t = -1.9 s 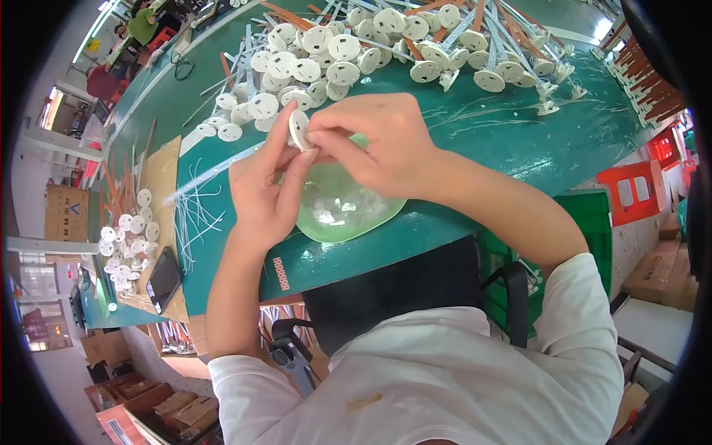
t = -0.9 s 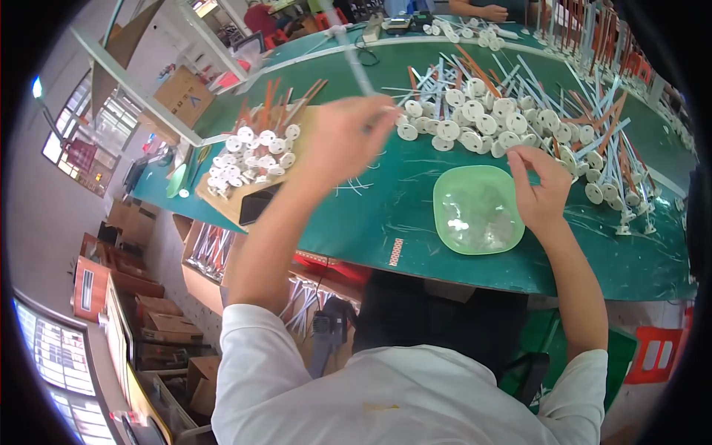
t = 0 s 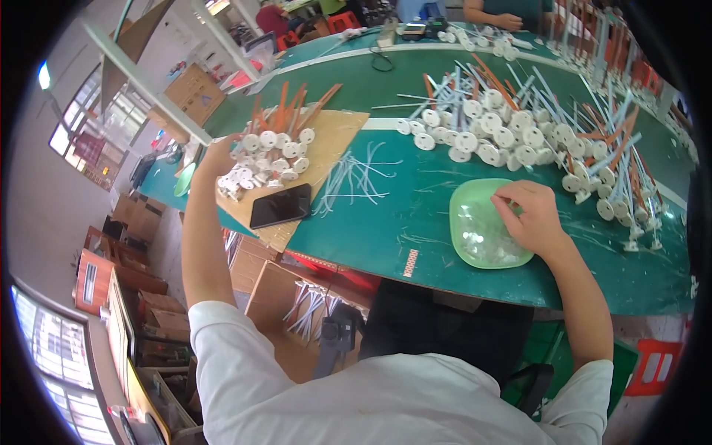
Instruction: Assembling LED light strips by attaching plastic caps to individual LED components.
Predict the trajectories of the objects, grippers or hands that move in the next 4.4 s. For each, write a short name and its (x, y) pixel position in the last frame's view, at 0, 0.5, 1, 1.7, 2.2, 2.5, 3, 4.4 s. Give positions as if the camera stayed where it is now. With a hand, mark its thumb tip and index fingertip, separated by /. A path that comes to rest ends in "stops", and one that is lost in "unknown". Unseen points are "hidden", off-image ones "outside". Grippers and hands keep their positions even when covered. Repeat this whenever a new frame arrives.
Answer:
LED strip with round white base: hidden hidden (464, 107) (481, 115) (479, 194) (480, 202) (483, 205) (469, 176)
left hand: (234, 161)/(243, 137) (362, 103)/(357, 98) (469, 118)/(471, 100) (486, 110)/(490, 105) (479, 203)/(477, 173) (481, 207)/(476, 192) (480, 208)/(481, 195) (481, 180)/(488, 160)
right hand: (501, 199)/(502, 196) (499, 199)/(499, 194) (496, 205)/(498, 202) (510, 185)/(511, 175) (495, 205)/(499, 190) (496, 211)/(498, 197) (494, 211)/(499, 199) (503, 193)/(502, 180)

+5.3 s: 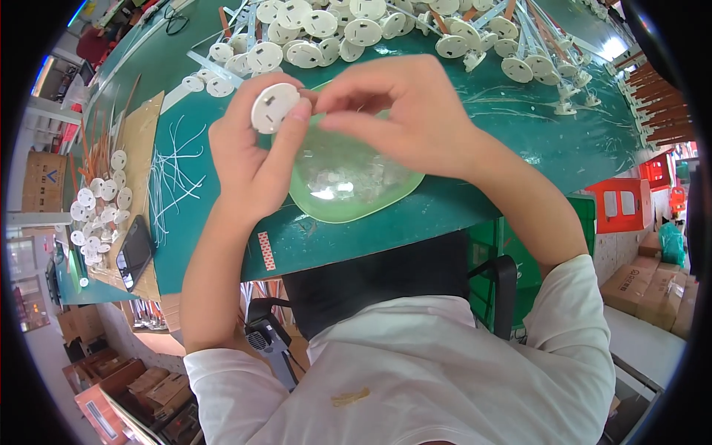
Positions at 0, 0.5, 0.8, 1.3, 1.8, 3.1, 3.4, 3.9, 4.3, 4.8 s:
LED strip with round white base: (275, 108) (271, 118) (257, 118) (251, 120) (279, 94) (304, 101) (152, 159) (81, 211) hidden hidden
left hand: (305, 106)/(297, 82) (315, 118)/(298, 89) (316, 116)/(290, 87) (308, 113)/(281, 90) (292, 113)/(283, 42) (312, 122)/(324, 66) (88, 130)/(97, 125) (80, 208)/(75, 210) (141, 110)/(132, 102) (215, 79)/(208, 66)
right hand: (337, 128)/(326, 111) (340, 101)/(323, 86) (343, 99)/(339, 89) (335, 106)/(328, 90) (347, 95)/(343, 87) (332, 113)/(325, 101) (347, 105)/(349, 98) (344, 126)/(343, 126) (347, 145)/(342, 142) (351, 152)/(344, 148)

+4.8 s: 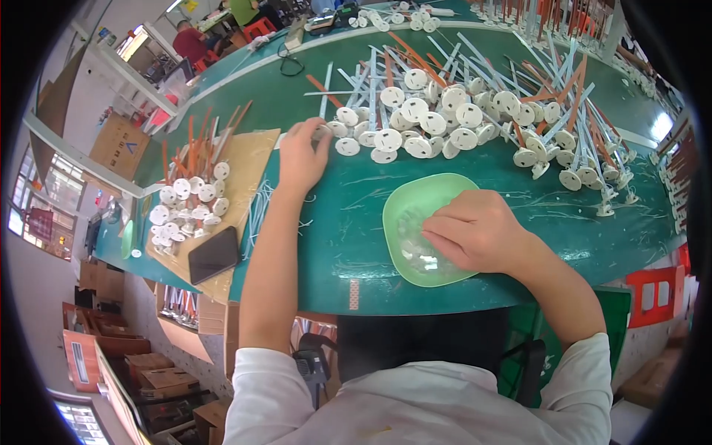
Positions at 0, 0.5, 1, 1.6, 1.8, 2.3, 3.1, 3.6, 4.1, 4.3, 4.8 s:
LED strip with round white base: (319, 131) (332, 124) (438, 201) (429, 197) (428, 198) (412, 178) (406, 177) (412, 173) (451, 191) stops
left hand: (330, 135)/(326, 122) (343, 127)/(333, 111) (431, 210)/(436, 185) (431, 205)/(434, 178) (437, 195)/(435, 157) (426, 176)/(431, 165) (424, 174)/(430, 164) (418, 178)/(427, 143) (431, 215)/(434, 159) (425, 216)/(423, 151) (419, 217)/(420, 154)
right hand: (440, 234)/(437, 230) (441, 215)/(441, 209) (448, 206)/(451, 193) (446, 204)/(447, 193) (451, 204)/(445, 194) (442, 256)/(440, 238) (444, 209)/(442, 203) (451, 194)/(441, 180) (455, 204)/(451, 191) (452, 208)/(450, 199) (446, 216)/(446, 208)

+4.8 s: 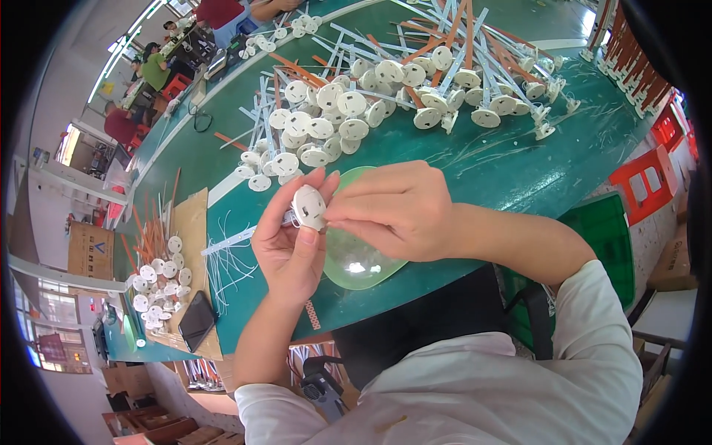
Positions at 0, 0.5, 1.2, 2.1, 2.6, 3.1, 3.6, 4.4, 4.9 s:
LED strip with round white base: (308, 208) (318, 206) (285, 193) hidden hidden hidden hidden hidden hidden
LED strip with round white base: hidden hidden hidden hidden hidden (275, 121) (332, 197) (332, 212) (325, 201)
left hand: (313, 233)/(298, 172) (327, 227)/(313, 169) (303, 207)/(293, 168) (140, 263)/(119, 252) (252, 148)/(241, 133) (281, 121)/(280, 107) (344, 202)/(334, 158) (339, 208)/(332, 168) (335, 202)/(331, 171)
right hand: (343, 219)/(334, 214) (340, 217)/(337, 212) (355, 207)/(349, 201) (349, 243)/(349, 241) (349, 245)/(349, 244) (348, 239)/(350, 236) (348, 198)/(342, 187) (348, 207)/(337, 199) (351, 205)/(335, 197)

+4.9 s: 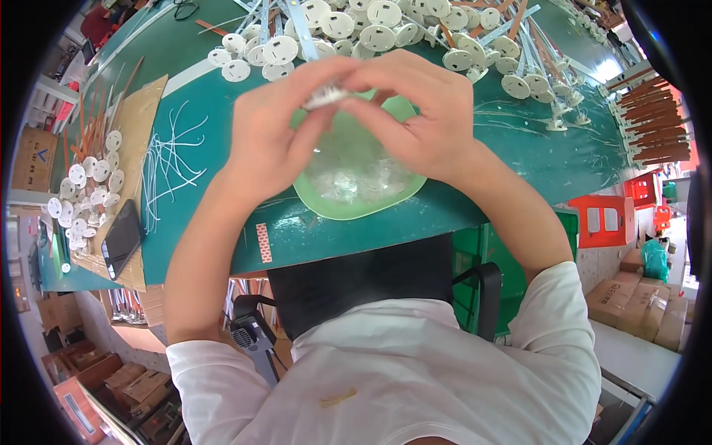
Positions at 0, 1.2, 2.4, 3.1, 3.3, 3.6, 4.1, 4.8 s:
LED strip with round white base: (327, 98) (298, 77) (290, 86) (295, 86) (305, 93) (306, 93) (329, 72) (331, 80)
left hand: (335, 105)/(351, 63) (330, 87)/(330, 62) (328, 97)/(322, 65) (330, 98)/(323, 73) (334, 109)/(328, 78) (332, 109)/(327, 80) (329, 90)/(330, 23) (325, 106)/(327, 47)
right hand: (356, 113)/(347, 94) (354, 120)/(350, 116) (362, 110)/(347, 89) (359, 103)/(355, 93) (358, 106)/(354, 96) (356, 107)/(352, 100) (377, 79)/(379, 70) (361, 106)/(360, 101)

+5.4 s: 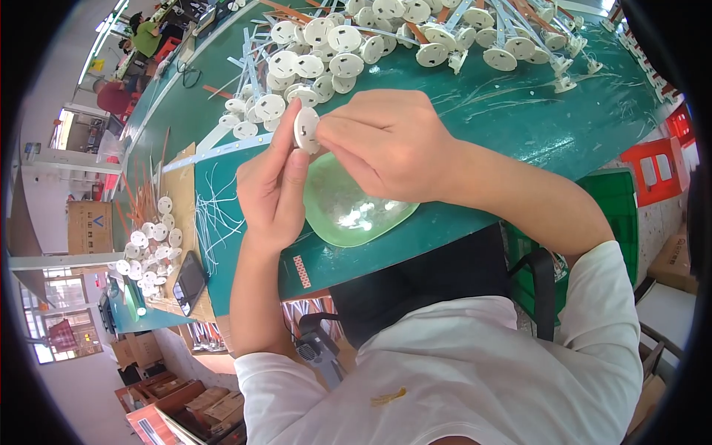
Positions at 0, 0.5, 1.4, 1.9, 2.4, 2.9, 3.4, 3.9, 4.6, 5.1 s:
LED strip with round white base: hidden hidden hidden hidden hidden (258, 111) (304, 130) (321, 139) (308, 144) (301, 131)
left hand: (314, 151)/(295, 102) (309, 143)/(289, 99) (115, 239)/(116, 236) (143, 184)/(137, 173) (264, 96)/(264, 78) (269, 120)/(264, 102) (302, 136)/(294, 120) (330, 144)/(310, 125) (326, 138)/(323, 101) (313, 127)/(314, 107)
right hand: (341, 140)/(333, 135) (339, 142)/(328, 129) (350, 103)/(345, 98) (351, 109)/(348, 105) (344, 128)/(342, 126) (346, 125)/(344, 122) (337, 126)/(322, 109) (346, 136)/(331, 125) (337, 142)/(316, 132) (366, 159)/(360, 154)

